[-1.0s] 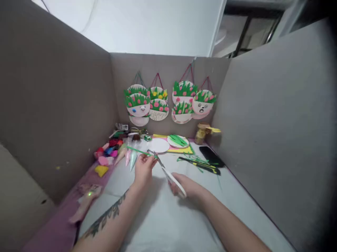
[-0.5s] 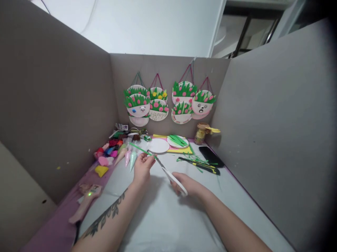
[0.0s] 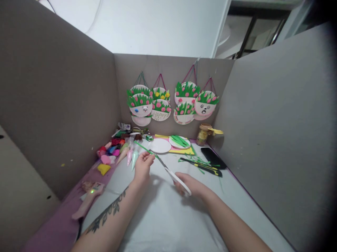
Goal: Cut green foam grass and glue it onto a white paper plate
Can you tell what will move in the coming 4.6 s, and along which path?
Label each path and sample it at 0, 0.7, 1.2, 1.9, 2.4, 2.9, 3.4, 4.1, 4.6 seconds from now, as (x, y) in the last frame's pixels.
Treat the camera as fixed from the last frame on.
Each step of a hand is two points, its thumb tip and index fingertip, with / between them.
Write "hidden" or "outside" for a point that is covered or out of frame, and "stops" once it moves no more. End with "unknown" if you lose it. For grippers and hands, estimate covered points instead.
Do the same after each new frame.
white-handled scissors: (172, 174) (174, 173) (174, 173) (175, 175) (176, 168) (182, 161) (177, 168) (181, 162) (180, 163)
green foam strip: (146, 150) (148, 150) (149, 150) (152, 150) (154, 150) (175, 169) (168, 166) (167, 164) (161, 158)
left hand: (155, 155)/(150, 155) (156, 155)/(150, 154) (157, 156)/(156, 159) (159, 157)/(157, 160) (160, 159)/(159, 162) (164, 165)/(167, 164) (170, 169)/(166, 172) (170, 168)/(167, 171) (168, 166)/(166, 170)
right hand: (179, 190)/(177, 185) (182, 188)/(180, 185) (181, 188)/(180, 185) (181, 189)/(180, 185) (176, 181)/(178, 179) (175, 178)/(178, 175) (174, 180)/(177, 175) (175, 174)/(179, 170) (174, 175)/(178, 172)

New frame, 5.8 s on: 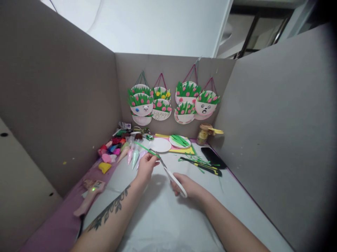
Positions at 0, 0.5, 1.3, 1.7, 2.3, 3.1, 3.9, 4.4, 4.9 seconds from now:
white-handled scissors: (170, 174) (171, 174) (173, 172) (175, 172) (175, 174) (175, 173) (180, 162) stops
green foam strip: (148, 150) (150, 150) (151, 149) (153, 150) (154, 151) (154, 150) (166, 161) stops
left hand: (158, 157)/(157, 158) (157, 157)/(157, 158) (161, 155)/(159, 159) (160, 155)/(157, 158) (161, 156)/(158, 159) (162, 157)/(159, 160) (171, 167)/(168, 170) (171, 167)/(168, 172) (174, 171)/(170, 175)
right hand: (175, 190)/(174, 186) (174, 189)/(175, 186) (175, 186)/(178, 186) (177, 186)/(179, 185) (179, 189)/(180, 186) (182, 188)/(180, 185) (173, 173)/(177, 170) stops

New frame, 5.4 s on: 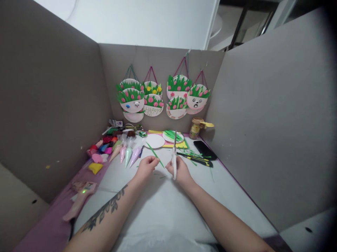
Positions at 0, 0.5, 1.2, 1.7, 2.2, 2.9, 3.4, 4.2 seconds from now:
white-handled scissors: (175, 156) (172, 157) (166, 165) (164, 169) (164, 170) (163, 169) (169, 158) (168, 163)
green foam strip: (155, 155) (161, 158) (146, 148) (146, 147) (148, 149) (147, 148) (153, 151) (161, 161)
left hand: (160, 159)/(156, 164) (163, 163)/(162, 165) (150, 153)/(149, 156) (151, 153)/(149, 155) (151, 154)/(149, 156) (151, 153)/(149, 156) (157, 157)/(155, 160) (159, 158)/(158, 161)
right hand: (167, 166)/(171, 164) (165, 169)/(170, 165) (167, 179)/(168, 174) (165, 184)/(165, 179) (166, 184)/(164, 180) (167, 183)/(166, 180) (165, 170)/(167, 168) (165, 173)/(169, 169)

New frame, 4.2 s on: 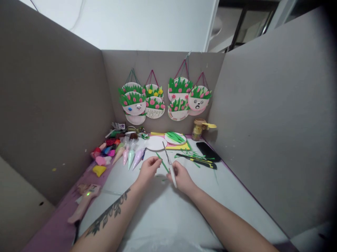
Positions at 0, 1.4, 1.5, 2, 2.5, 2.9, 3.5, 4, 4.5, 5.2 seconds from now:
left hand: (161, 161)/(160, 164) (165, 163)/(162, 160) (165, 163)/(162, 161) (164, 163)/(160, 160) (166, 165)/(160, 162) (159, 159)/(154, 156) (161, 160)/(155, 158) (168, 167)/(164, 165) (160, 160)/(156, 157) (151, 154)/(147, 151)

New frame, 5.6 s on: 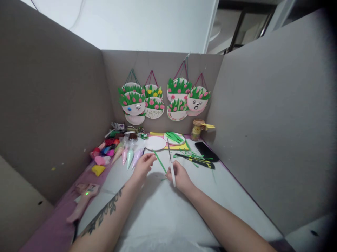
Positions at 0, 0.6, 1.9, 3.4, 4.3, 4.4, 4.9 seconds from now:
white-handled scissors: (171, 164) (167, 166) (164, 174) (165, 165) (174, 159) (173, 161) (183, 159)
green foam strip: (161, 163) (156, 160) (156, 162) (156, 163) (160, 171) (159, 171) (161, 168)
right hand: (166, 175)/(171, 171) (164, 178)/(168, 174) (160, 183)/(164, 183) (164, 173)/(164, 177) (168, 169)/(171, 169) (169, 167)/(174, 167) (188, 164)/(189, 165)

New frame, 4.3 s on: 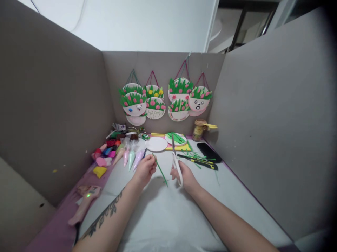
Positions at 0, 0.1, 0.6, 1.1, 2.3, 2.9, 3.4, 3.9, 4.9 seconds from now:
white-handled scissors: (176, 160) (175, 162) (185, 160) (189, 162) stops
green foam strip: (162, 172) (161, 173) (163, 169) (166, 171) (166, 168) (166, 168) (163, 168) (155, 158) (166, 163)
left hand: (158, 158)/(155, 161) (158, 157)/(154, 160) (157, 156)/(154, 159) (165, 162)/(162, 165) (168, 166)/(164, 171) (169, 168)/(167, 173) (160, 160)/(159, 162) (145, 150)/(143, 155) (158, 160)/(157, 163)
right hand: (170, 170)/(173, 170) (171, 168)/(176, 168) (190, 165)/(191, 166) (163, 174)/(165, 178) (168, 170)/(166, 176) (167, 169)/(168, 176) (166, 175)/(169, 179) (174, 167)/(174, 169) (175, 164)/(173, 166)

